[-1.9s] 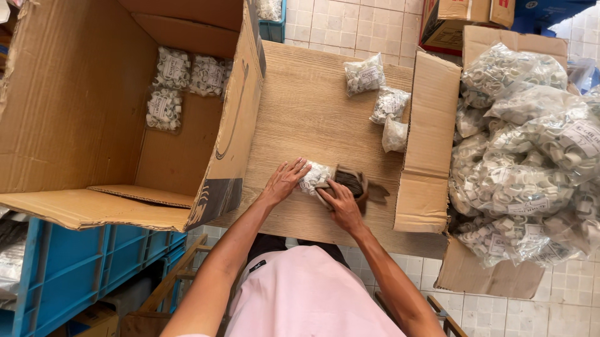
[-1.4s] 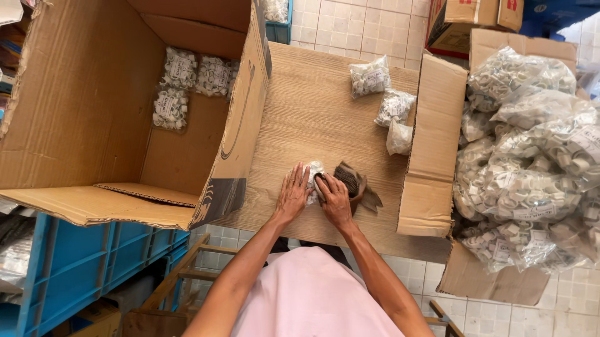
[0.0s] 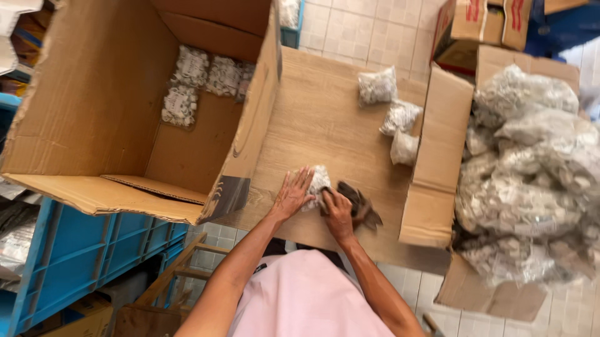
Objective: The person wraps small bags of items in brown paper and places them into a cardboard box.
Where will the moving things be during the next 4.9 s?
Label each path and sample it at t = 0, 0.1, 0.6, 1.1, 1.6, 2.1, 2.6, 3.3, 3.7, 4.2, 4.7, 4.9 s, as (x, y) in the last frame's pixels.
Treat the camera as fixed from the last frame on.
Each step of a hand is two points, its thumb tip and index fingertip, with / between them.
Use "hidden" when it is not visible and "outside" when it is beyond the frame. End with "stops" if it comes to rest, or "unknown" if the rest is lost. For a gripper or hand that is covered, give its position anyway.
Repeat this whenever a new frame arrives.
crumpled brown cloth: (355, 205) (362, 208) (356, 200) (345, 190) (349, 189) (360, 196) (348, 191) (359, 193) (361, 200) (359, 192) (349, 183) (353, 184)
right hand: (322, 205)/(322, 190) (333, 199)/(333, 186) (331, 194)/(331, 176) (314, 196)/(309, 184) (321, 187)/(319, 172) (334, 192)/(334, 177) (321, 189)/(319, 173) (334, 189)/(330, 180) (334, 196)/(332, 187) (330, 194)/(328, 183) (316, 192)/(314, 180) (326, 180)/(322, 171)

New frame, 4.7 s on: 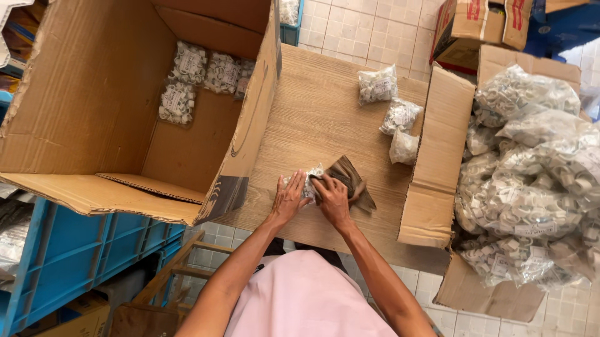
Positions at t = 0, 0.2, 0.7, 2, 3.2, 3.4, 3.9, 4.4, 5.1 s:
crumpled brown cloth: (348, 183) (351, 184) (341, 172) (352, 174) (367, 189) (359, 187) (367, 197) (361, 184) (357, 185)
left hand: (312, 201)/(305, 174) (312, 200)/(305, 174) (312, 200)/(304, 174) (311, 200)/(299, 172) (310, 199)/(308, 173) (310, 199)/(307, 173) (310, 199)/(308, 173) (303, 192)/(319, 176) (308, 194)/(311, 171)
right hand: (314, 192)/(312, 179) (324, 179)/(320, 170) (315, 183)/(306, 175) (325, 180)/(319, 171) (335, 194)/(336, 190) (329, 193)/(330, 187) (334, 204)/(337, 192) (331, 190)/(329, 175) (329, 187)/(331, 173)

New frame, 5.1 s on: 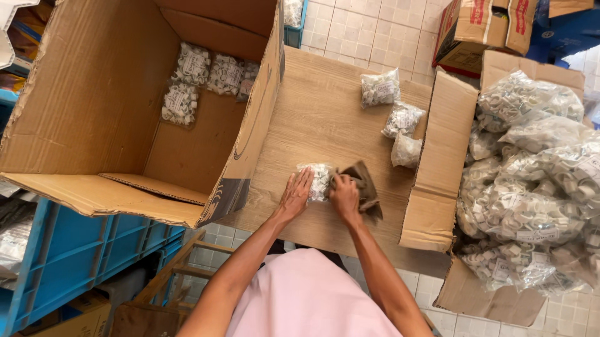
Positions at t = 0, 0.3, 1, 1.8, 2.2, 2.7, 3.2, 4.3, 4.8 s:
crumpled brown cloth: (359, 188) (354, 179) (354, 162) (356, 161) (347, 159) (344, 157) (353, 159) (369, 183) (354, 187)
right hand: (331, 189)/(332, 176) (327, 186)/(323, 169) (330, 173)/(320, 168) (331, 168)/(324, 166) (321, 170)/(313, 166) (321, 172)/(310, 169) (328, 166)/(320, 165) (343, 191)/(340, 173) (328, 202)/(323, 183)

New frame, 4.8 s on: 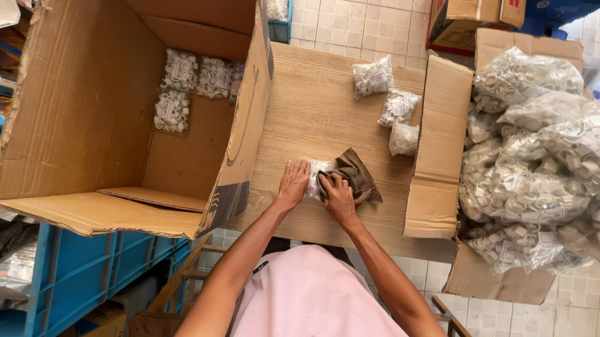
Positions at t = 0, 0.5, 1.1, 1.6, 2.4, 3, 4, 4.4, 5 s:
crumpled brown cloth: (352, 178) (365, 187) (371, 187) (371, 187) (351, 179) (351, 182) (349, 189) (357, 199) (348, 181)
left hand: (307, 193)/(309, 164) (306, 191)/(310, 168) (313, 199)/(316, 175) (307, 204)/(300, 177) (309, 200)/(312, 168) stops
right hand: (328, 196)/(321, 176) (337, 199)/(337, 180) (316, 181)/(324, 186) (317, 200)/(326, 181) (323, 182)/(323, 170) (324, 183)/(319, 172) (330, 186)/(326, 169) (329, 203)/(325, 194) (324, 193)/(316, 180)

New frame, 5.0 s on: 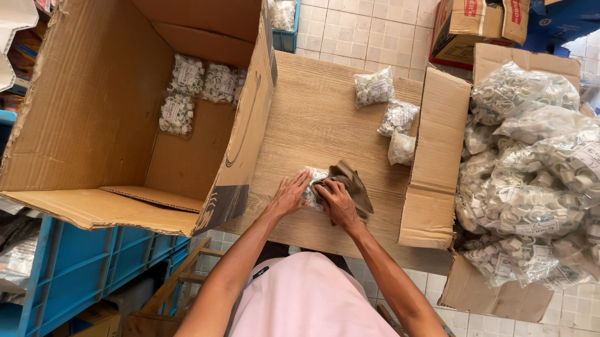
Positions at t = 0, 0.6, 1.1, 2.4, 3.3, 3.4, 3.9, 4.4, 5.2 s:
small clear bag of white clips: (316, 188) (317, 190) (313, 185) (311, 187) (309, 188) (308, 188) (306, 188) (308, 184) (303, 183)
crumpled brown cloth: (347, 189) (360, 186) (353, 194) (353, 201) (346, 194) (338, 186) (339, 185) (356, 190) (340, 174)
left hand: (307, 206)/(311, 175) (302, 196)/(320, 184) (314, 201)/(311, 177) (308, 193)/(309, 173) (305, 203)/(305, 173) (305, 205)/(304, 173) (305, 203)/(305, 180) (296, 188)/(308, 176) (306, 198)/(303, 173)
right hand: (323, 200)/(315, 186) (335, 187)/(327, 174) (329, 194)/(324, 179) (329, 199)/(328, 183) (323, 184)/(321, 169) (311, 189)/(305, 176) (315, 189)/(307, 175) (332, 186)/(330, 174) (319, 168)/(313, 162)

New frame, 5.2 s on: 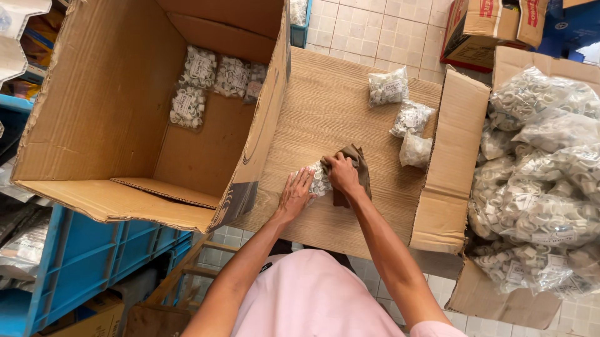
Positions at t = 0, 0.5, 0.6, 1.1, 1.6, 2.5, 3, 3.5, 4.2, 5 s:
small clear bag of white clips: (313, 181) (322, 183) (324, 185) (325, 183) (324, 185) (334, 191) (347, 205) (309, 174) (218, 77) (225, 119)
crumpled brown cloth: (350, 173) (368, 184) (363, 181) (351, 192) (377, 189) (378, 182) stops
left hand: (315, 196)/(314, 171) (321, 194)/(311, 176) (320, 193)/(315, 172) (314, 201)/(321, 170) (315, 209)/(321, 178) (324, 197)/(328, 190) (311, 206)/(347, 190) (290, 179)/(327, 183) (186, 80)/(204, 61) (209, 132)/(213, 104)
right hand: (329, 166)/(323, 160) (347, 180)/(347, 168) (339, 181)/(340, 165) (322, 200)/(320, 187) (348, 200)/(347, 192) (333, 216)/(343, 184) (358, 215)/(356, 193) (333, 195)/(327, 158) (217, 65)/(226, 59) (236, 127)/(242, 135)

